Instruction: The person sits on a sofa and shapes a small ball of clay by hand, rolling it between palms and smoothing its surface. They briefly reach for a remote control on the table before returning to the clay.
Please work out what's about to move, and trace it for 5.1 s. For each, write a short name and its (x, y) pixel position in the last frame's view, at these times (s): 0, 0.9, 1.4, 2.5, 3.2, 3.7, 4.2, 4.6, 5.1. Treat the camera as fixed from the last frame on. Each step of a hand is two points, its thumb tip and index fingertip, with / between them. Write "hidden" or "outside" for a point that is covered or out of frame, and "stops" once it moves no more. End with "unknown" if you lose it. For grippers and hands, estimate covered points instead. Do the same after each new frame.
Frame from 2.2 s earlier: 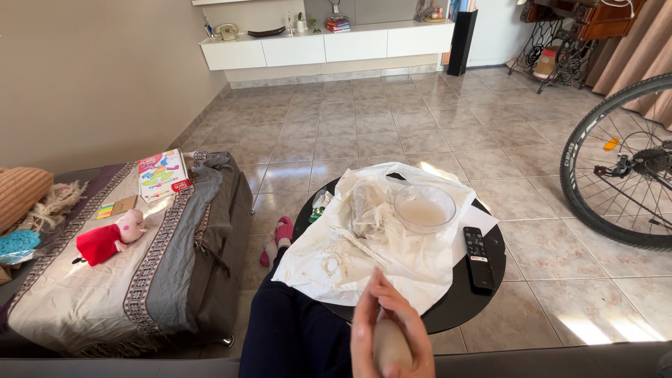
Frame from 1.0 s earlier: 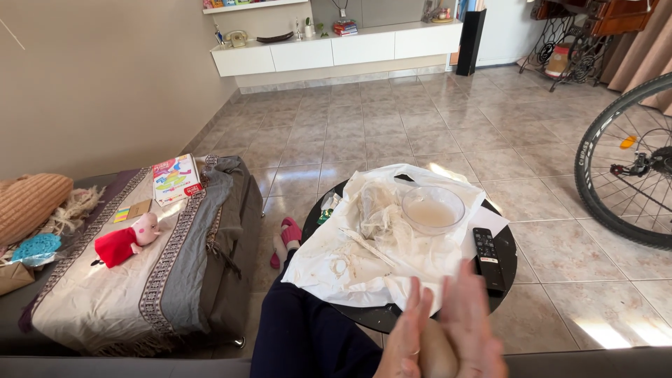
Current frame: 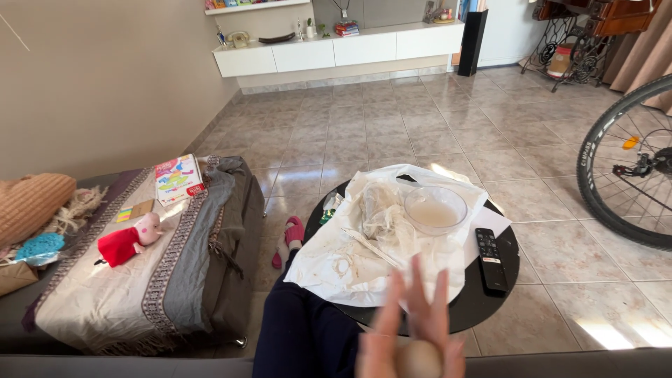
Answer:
grey-beige clay ball: (419, 360) (406, 353) (400, 349) (405, 360) (409, 367) (396, 363) (377, 358) (359, 351) (403, 322)
right hand: (467, 326)/(446, 271) (403, 297)/(352, 311) (445, 311)/(394, 297) (444, 306)/(406, 264) (437, 332)/(407, 273) (431, 320)/(381, 278) (394, 324)/(363, 318) (355, 365)/(336, 328) (411, 283)/(378, 289)

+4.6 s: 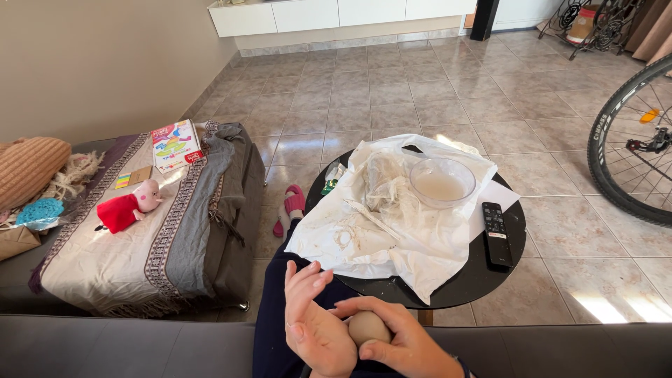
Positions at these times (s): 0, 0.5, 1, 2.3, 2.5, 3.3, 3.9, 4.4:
grey-beige clay ball: (369, 331) (412, 302) (412, 334) (401, 346) (400, 351) (433, 318) (427, 313) (366, 318)
left hand: (296, 326)/(318, 279) (322, 308)/(347, 275) (370, 303)/(389, 263) (355, 302)/(396, 267) (357, 290)/(396, 251) (360, 288)/(401, 263) (364, 290)/(394, 267) (328, 279)/(350, 279)
right hand: (363, 344)/(343, 306) (423, 262)/(388, 268) (435, 306)/(399, 319) (445, 366)/(423, 313) (416, 361)/(387, 325) (448, 283)/(437, 299) (467, 296)/(432, 283) (490, 321)/(448, 309)

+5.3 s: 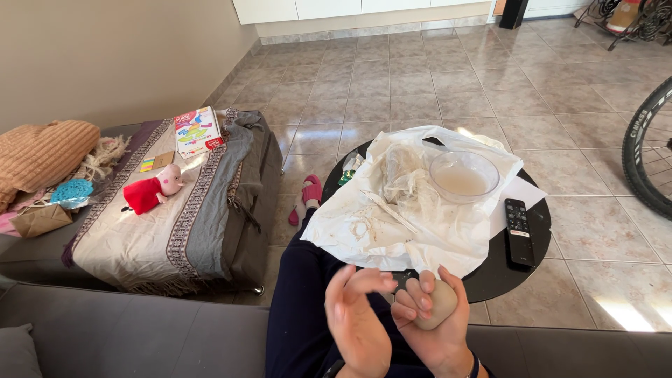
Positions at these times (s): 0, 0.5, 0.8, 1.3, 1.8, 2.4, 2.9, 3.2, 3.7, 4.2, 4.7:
grey-beige clay ball: (435, 303) (448, 298) (402, 307) (380, 308) (415, 317) (420, 327) (418, 344) (421, 343) (421, 339) (425, 328) (446, 327)
left hand: (340, 306)/(353, 264) (374, 273)/(394, 248) (368, 272)/(401, 252) (349, 273)/(372, 282) (395, 284)/(389, 253) (380, 317)/(390, 263) (388, 320)/(412, 251) (396, 321)/(407, 246) (393, 334)/(422, 305) (410, 302)/(427, 288) (424, 287)/(452, 291)
right hand: (441, 269)/(432, 292) (476, 271)/(438, 243) (483, 279)/(440, 248) (471, 289)/(441, 262) (449, 281)/(405, 252) (446, 296)/(416, 314) (454, 343)/(415, 290) (453, 349)/(416, 282) (479, 306)/(442, 295) (492, 294)/(462, 268) (548, 330)/(518, 298)

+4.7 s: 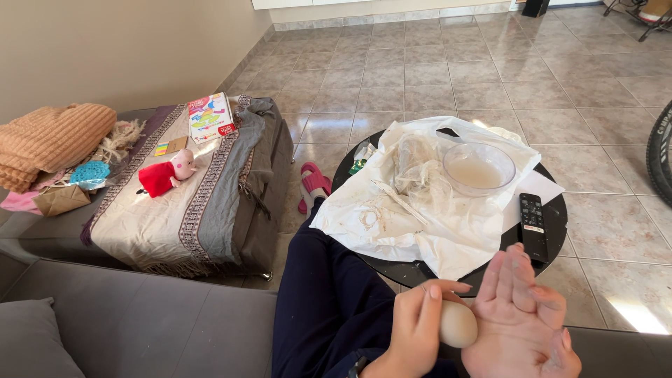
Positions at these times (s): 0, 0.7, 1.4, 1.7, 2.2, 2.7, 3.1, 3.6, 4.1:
grey-beige clay ball: (455, 324) (443, 296) (409, 332) (424, 339) (425, 319) (417, 313) (407, 309) (426, 289) (462, 288)
left hand: (434, 283)/(462, 288) (399, 269)/(423, 238) (382, 272)/(428, 246) (386, 271)/(441, 251) (390, 274)/(437, 261) (396, 274)/(418, 275) (370, 272)/(399, 237) (357, 290)/(379, 236) (368, 281)/(398, 248)
right hand: (561, 334)/(532, 299) (452, 329)/(438, 273) (401, 345)/(391, 305) (429, 339)/(410, 317) (432, 310)/(412, 292) (476, 320)/(440, 284) (406, 315)/(397, 278) (442, 264)/(403, 259) (472, 261)/(455, 266)

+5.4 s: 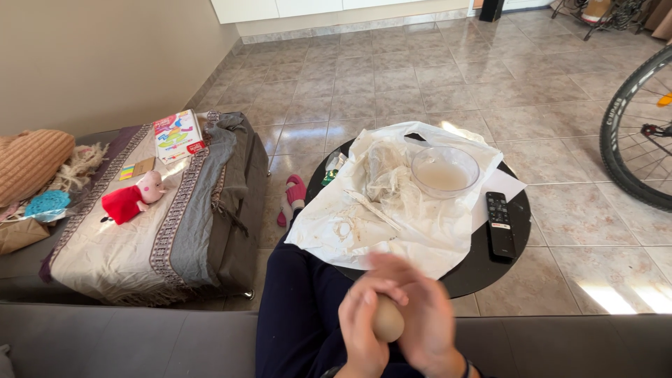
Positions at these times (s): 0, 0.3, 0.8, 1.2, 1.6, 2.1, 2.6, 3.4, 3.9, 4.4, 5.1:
grey-beige clay ball: (385, 318) (394, 317) (411, 304) (411, 339) (414, 352) (383, 327) (408, 304) (399, 313) (397, 316) (379, 283) (371, 298)
left hand: (370, 290)/(390, 288) (379, 323)/(390, 299) (358, 297)/(371, 262) (402, 314)/(425, 288) (401, 334)/(428, 331) (361, 317)/(390, 299) (361, 337)/(384, 300) (364, 278)/(394, 263) (383, 285)/(403, 280) (362, 264)/(387, 258) (347, 275)/(382, 261)
right hand: (430, 276)/(398, 262) (407, 276)/(373, 278) (423, 265)/(413, 289) (450, 289)/(442, 242) (470, 299)/(465, 245) (431, 285)/(404, 249) (413, 269)/(395, 280) (411, 261)/(400, 246) (414, 274)/(408, 262) (402, 278)/(405, 241) (390, 361)/(379, 324)

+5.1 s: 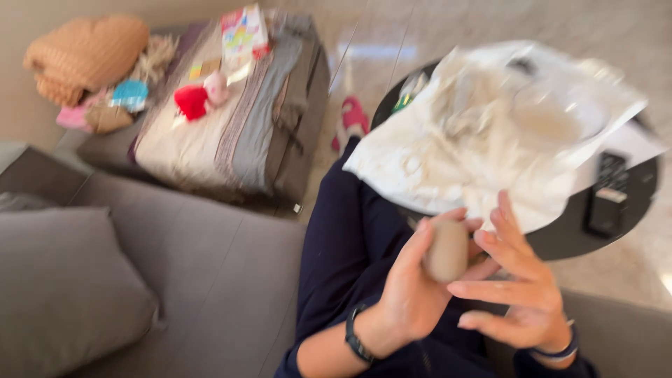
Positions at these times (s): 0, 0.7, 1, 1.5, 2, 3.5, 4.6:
grey-beige clay ball: (446, 250) (469, 259) (463, 251) (472, 256) (512, 273) (479, 286) (450, 267)
left hand: (424, 220)/(467, 212) (415, 229)/(470, 212) (410, 229)/(462, 206) (462, 252)/(461, 195) (477, 277)/(512, 226) (454, 242)/(510, 240) (429, 237)/(463, 218)
right hand: (458, 320)/(458, 283) (452, 298)/(462, 249) (458, 299)/(455, 287) (454, 291)/(492, 216) (485, 319)/(537, 238) (448, 317)/(488, 259) (446, 302)/(447, 232)

